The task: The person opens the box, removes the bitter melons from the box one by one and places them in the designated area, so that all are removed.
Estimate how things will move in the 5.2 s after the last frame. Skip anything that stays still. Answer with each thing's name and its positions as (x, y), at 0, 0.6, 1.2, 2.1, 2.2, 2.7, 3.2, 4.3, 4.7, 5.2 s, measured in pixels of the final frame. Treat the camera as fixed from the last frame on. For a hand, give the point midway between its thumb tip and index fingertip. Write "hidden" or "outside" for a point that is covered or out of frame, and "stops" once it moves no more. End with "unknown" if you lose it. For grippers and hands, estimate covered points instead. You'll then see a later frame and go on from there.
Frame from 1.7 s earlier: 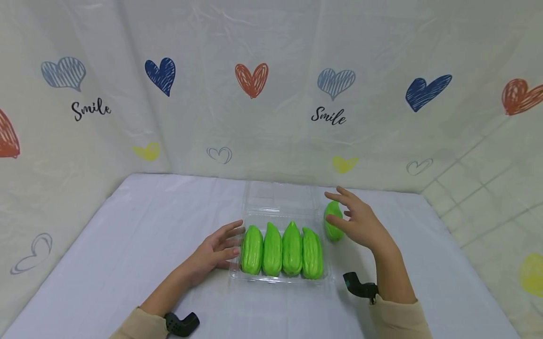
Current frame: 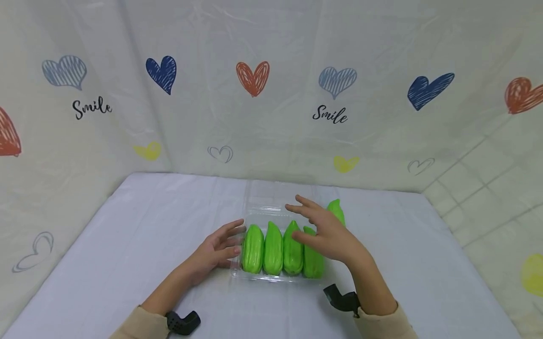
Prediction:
green bitter melon: (293, 250) (293, 250) (292, 250) (290, 244) (290, 243) (290, 238) (292, 236) (285, 222) stops
right hand: (297, 222) (291, 237) (287, 253) (287, 239) stops

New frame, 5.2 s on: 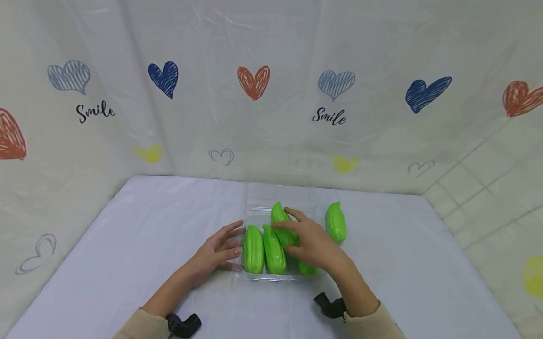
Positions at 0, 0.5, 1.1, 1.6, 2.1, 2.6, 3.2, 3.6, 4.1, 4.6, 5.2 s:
green bitter melon: (284, 226) (292, 215) (301, 210) (311, 205) (323, 200) (333, 197) (346, 197) (352, 200) (356, 202) (360, 206) (360, 211)
right hand: (287, 238) (294, 228) (302, 222) (313, 216) (325, 211) (335, 207) (349, 205) (355, 205) (359, 207) (363, 209) (362, 212)

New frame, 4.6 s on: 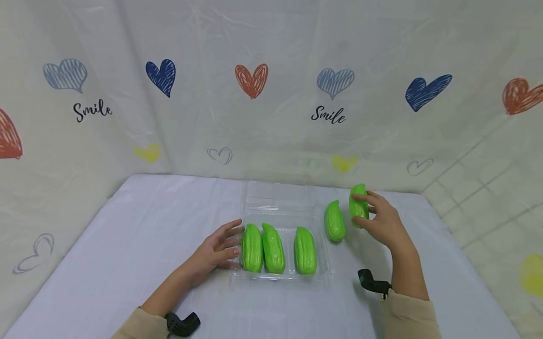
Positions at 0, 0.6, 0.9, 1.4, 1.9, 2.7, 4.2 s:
green bitter melon: (359, 205) (359, 210) (358, 213) (358, 216) (356, 217) (354, 218) (352, 216)
right hand: (362, 208) (361, 211) (361, 213) (361, 216) (359, 216) (356, 215) (344, 204)

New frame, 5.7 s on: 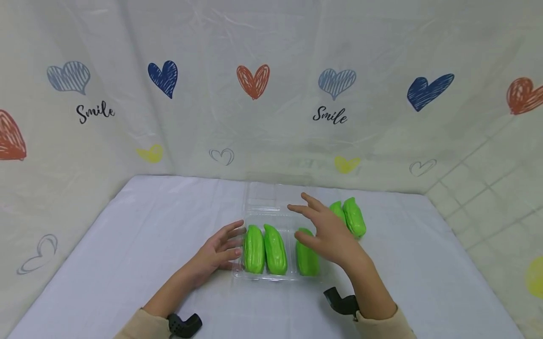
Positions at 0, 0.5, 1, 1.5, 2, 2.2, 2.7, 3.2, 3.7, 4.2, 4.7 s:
green bitter melon: (275, 250) (275, 250) (275, 250) (275, 250) (275, 248) (274, 249) (280, 233) (288, 222) (299, 219) (301, 211) (308, 217)
right hand: (300, 222) (289, 229) (282, 237) (271, 247) (268, 253) (269, 252) (278, 241) (282, 230) (298, 217) (307, 208) (310, 214)

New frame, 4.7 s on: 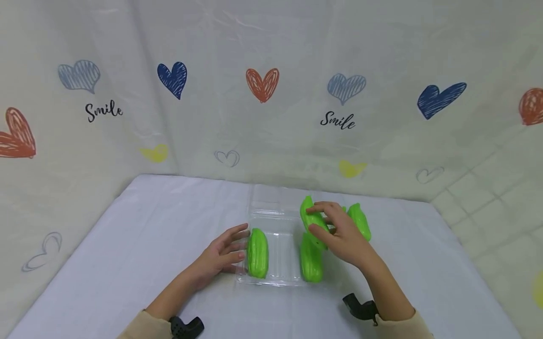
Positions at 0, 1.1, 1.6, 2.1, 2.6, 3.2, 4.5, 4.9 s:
green bitter melon: (314, 222) (338, 215) (343, 213) (355, 210) (363, 208) (372, 206) (374, 210) (376, 212)
right hand: (316, 219) (340, 214) (346, 211) (357, 207) (367, 205) (375, 202) (378, 204) (381, 205)

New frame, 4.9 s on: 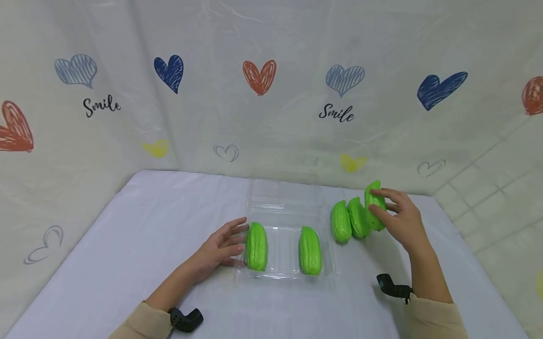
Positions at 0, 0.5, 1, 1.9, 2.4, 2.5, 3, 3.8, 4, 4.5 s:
green bitter melon: (375, 205) (377, 208) (378, 209) (380, 218) (380, 219) (380, 219) (378, 220) (378, 224) (375, 219) (375, 219)
right hand: (380, 199) (381, 201) (382, 203) (382, 209) (381, 211) (381, 212) (379, 214) (378, 210) (375, 206) (355, 204)

